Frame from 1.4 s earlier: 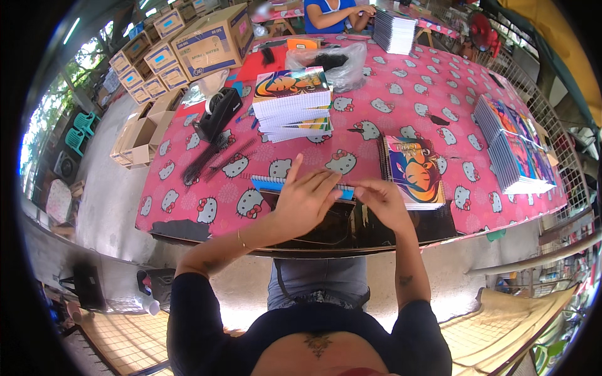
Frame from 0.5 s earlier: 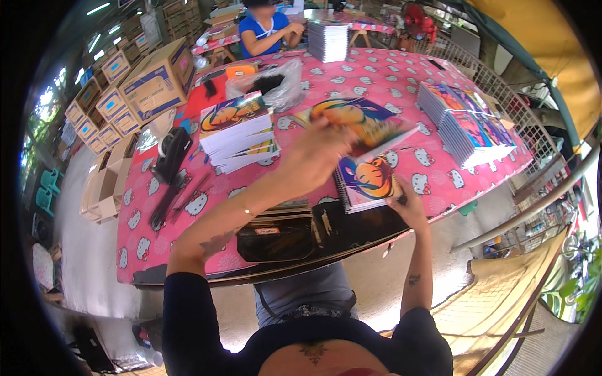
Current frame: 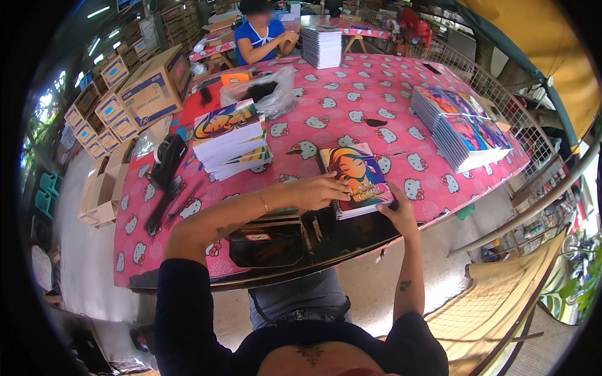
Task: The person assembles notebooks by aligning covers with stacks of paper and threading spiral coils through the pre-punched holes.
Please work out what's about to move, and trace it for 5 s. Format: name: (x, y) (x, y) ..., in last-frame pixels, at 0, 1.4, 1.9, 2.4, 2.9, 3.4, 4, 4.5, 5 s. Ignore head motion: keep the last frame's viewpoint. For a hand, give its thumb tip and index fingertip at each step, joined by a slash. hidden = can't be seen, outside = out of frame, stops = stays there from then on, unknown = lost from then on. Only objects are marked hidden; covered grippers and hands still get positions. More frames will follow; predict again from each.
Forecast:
spiral notebook with illustrated cover: (226, 121) (261, 218) (267, 212) (269, 211) (266, 211) (269, 211) (256, 217) (261, 216) (277, 215)
black spiral coil: hidden hidden (188, 196) (195, 225) (197, 222) (209, 217) (221, 220) (228, 216) (243, 217)
left hand: (331, 203)/(350, 197) (223, 226)/(210, 205) (192, 194)/(190, 187) (221, 222)/(217, 214) (222, 219)/(219, 214) (259, 239)/(229, 212) (262, 236)/(239, 204) (271, 241)/(252, 204) (278, 233)/(263, 198)
right hand: (378, 208)/(390, 183) (287, 226)/(295, 201) (297, 212)/(309, 185) (233, 214)/(233, 209) (233, 215)/(233, 209) (249, 212)/(248, 208) (272, 215)/(263, 206) (269, 216)/(260, 203) (294, 219)/(295, 186)

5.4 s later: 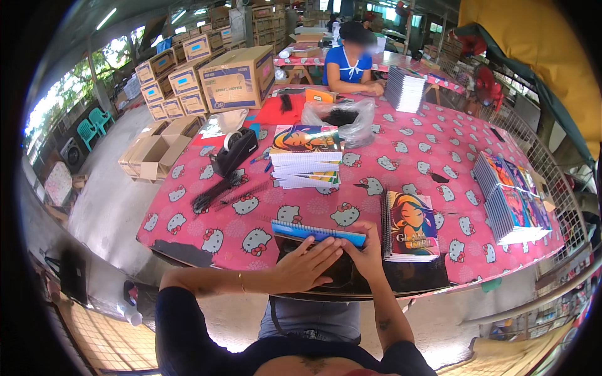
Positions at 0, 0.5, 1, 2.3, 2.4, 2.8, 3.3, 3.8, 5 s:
spiral notebook with illustrated cover: (318, 234) (309, 234) (307, 231) (413, 224) stops
spiral notebook with illustrated cover: (306, 139) (306, 139) (306, 139) (310, 136) (305, 136) (352, 222) (317, 233) (323, 230) (326, 227)
black spiral coil: hidden hidden hidden hidden hidden hidden hidden (242, 192) (263, 211)
left hand: (330, 263)/(334, 230) (336, 262)/(339, 227) (341, 258)/(343, 227) (300, 153)/(304, 142) (297, 146)/(302, 133) (345, 212)/(361, 194) (309, 236)/(312, 215) (251, 189)/(247, 182) (296, 226)/(288, 199)
right hand: (340, 240)/(353, 224) (339, 244)/(338, 241) (341, 245)/(338, 237) (432, 224)/(442, 218) (430, 227)/(443, 219) (366, 244)/(373, 230) (344, 246)/(355, 226) (342, 238)/(360, 212) (311, 224)/(309, 218)

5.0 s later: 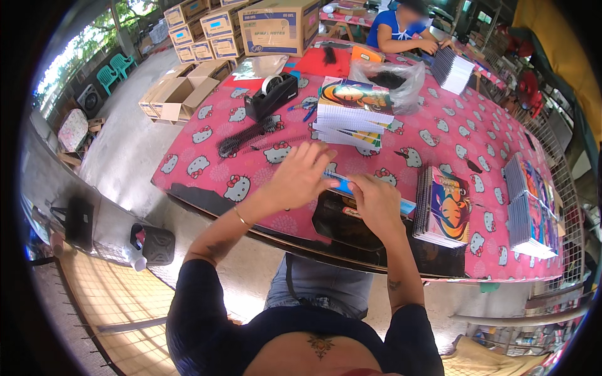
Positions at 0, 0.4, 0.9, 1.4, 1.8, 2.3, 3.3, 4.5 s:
spiral notebook with illustrated cover: (367, 192) (362, 193) (357, 194) (358, 197) (361, 198) (351, 194) (343, 191) (448, 205)
spiral notebook with illustrated cover: (356, 97) (356, 97) (356, 97) (356, 97) (356, 97) (356, 97) (356, 97) (395, 141)
black spiral coil: (301, 164) (307, 169) (317, 176) (327, 180) (340, 183) (350, 185) (347, 184) hidden
left hand: (335, 185)/(331, 154) (338, 213)/(333, 175) (341, 214)/(346, 169) (350, 225)/(357, 187) (361, 207)/(369, 167) (365, 220)/(381, 180) (378, 207)/(380, 197) (380, 120)/(389, 112)
right hand: (352, 185)/(351, 178) (362, 194)/(358, 182) (369, 198)/(364, 186) (379, 206)/(390, 176) (381, 208)/(398, 186) (379, 212)/(377, 203) (391, 205)/(391, 204) (416, 223)/(444, 200)

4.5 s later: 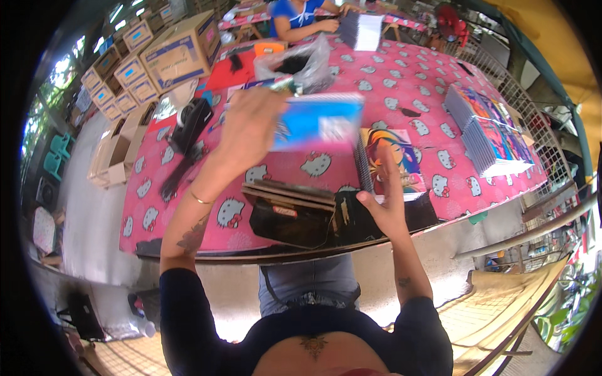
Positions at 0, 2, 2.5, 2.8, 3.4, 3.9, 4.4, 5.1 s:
spiral notebook with illustrated cover: (301, 122) (294, 182) (299, 182) (291, 184) (293, 189) (292, 192) (286, 189) (276, 192)
black spiral coil: hidden (221, 185) (233, 182) (236, 182) (246, 189) (260, 188) (263, 184) (265, 186)
left hand: (274, 110)/(280, 99) (250, 184)/(247, 173) (277, 198)/(250, 166) (272, 188)/(246, 154) (293, 209)/(279, 167) (301, 223)/(290, 185) (304, 217)/(292, 172) (316, 214)/(304, 174)
right hand: (357, 193)/(376, 159) (271, 181)/(269, 173) (282, 184)/(277, 174) (304, 187)/(293, 174) (300, 189)/(289, 177) (316, 195)/(312, 167) (309, 190)/(319, 170) (309, 197)/(306, 187)

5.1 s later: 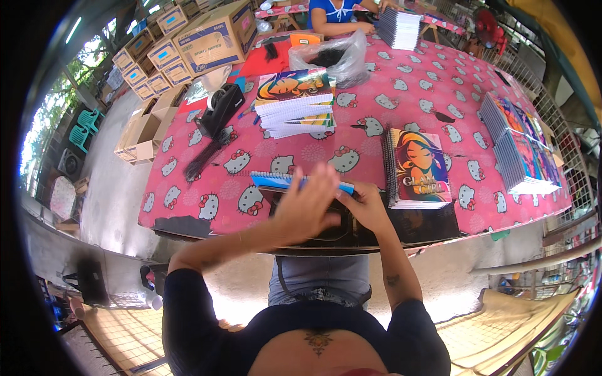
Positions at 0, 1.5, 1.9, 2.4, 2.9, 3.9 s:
spiral notebook with illustrated cover: (301, 184) (310, 173) (428, 155) (418, 165) stops
spiral notebook with illustrated cover: (293, 86) (293, 86) (296, 83) (290, 83) (349, 166) (328, 184)
left hand: (338, 212)/(331, 170) (313, 179)/(313, 164) (297, 94)/(298, 81) (285, 93)/(287, 86) (331, 159)/(342, 141) (269, 179)/(264, 164)
right hand: (334, 193)/(332, 183) (340, 203)/(354, 178) (449, 161)/(455, 152) (438, 172)/(453, 160) (361, 191)/(367, 176) (347, 193)/(359, 175)

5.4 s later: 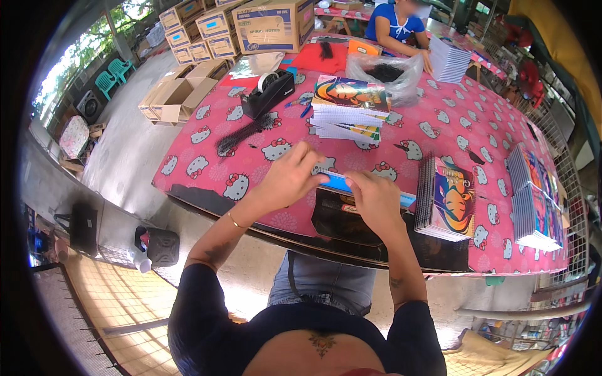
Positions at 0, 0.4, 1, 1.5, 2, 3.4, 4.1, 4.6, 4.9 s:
spiral notebook with illustrated cover: (365, 188) (366, 190) (357, 191) (370, 195) (359, 192) (347, 185) (427, 179) (454, 197) (463, 200)
spiral notebook with illustrated cover: (351, 95) (351, 95) (351, 95) (351, 95) (351, 95) (351, 95) (351, 95) (352, 91) (404, 171)
black spiral coil: (296, 162) (306, 166) (311, 172) (311, 176) (315, 172) (345, 178) hidden hidden hidden
left hand: (327, 182)/(324, 155) (337, 205)/(325, 166) (341, 218)/(346, 172) (352, 205)/(355, 162) (351, 211)/(361, 166) (380, 199)/(379, 191) (381, 120)/(388, 105) (338, 99)/(338, 94) (396, 145)/(405, 140)
right hand: (351, 184)/(349, 177) (356, 186)/(355, 176) (366, 191)/(361, 179) (385, 199)/(401, 171) (373, 198)/(388, 181) (391, 197)/(387, 192) (444, 215)/(449, 195) (431, 225)/(446, 206) (412, 217)/(436, 195)

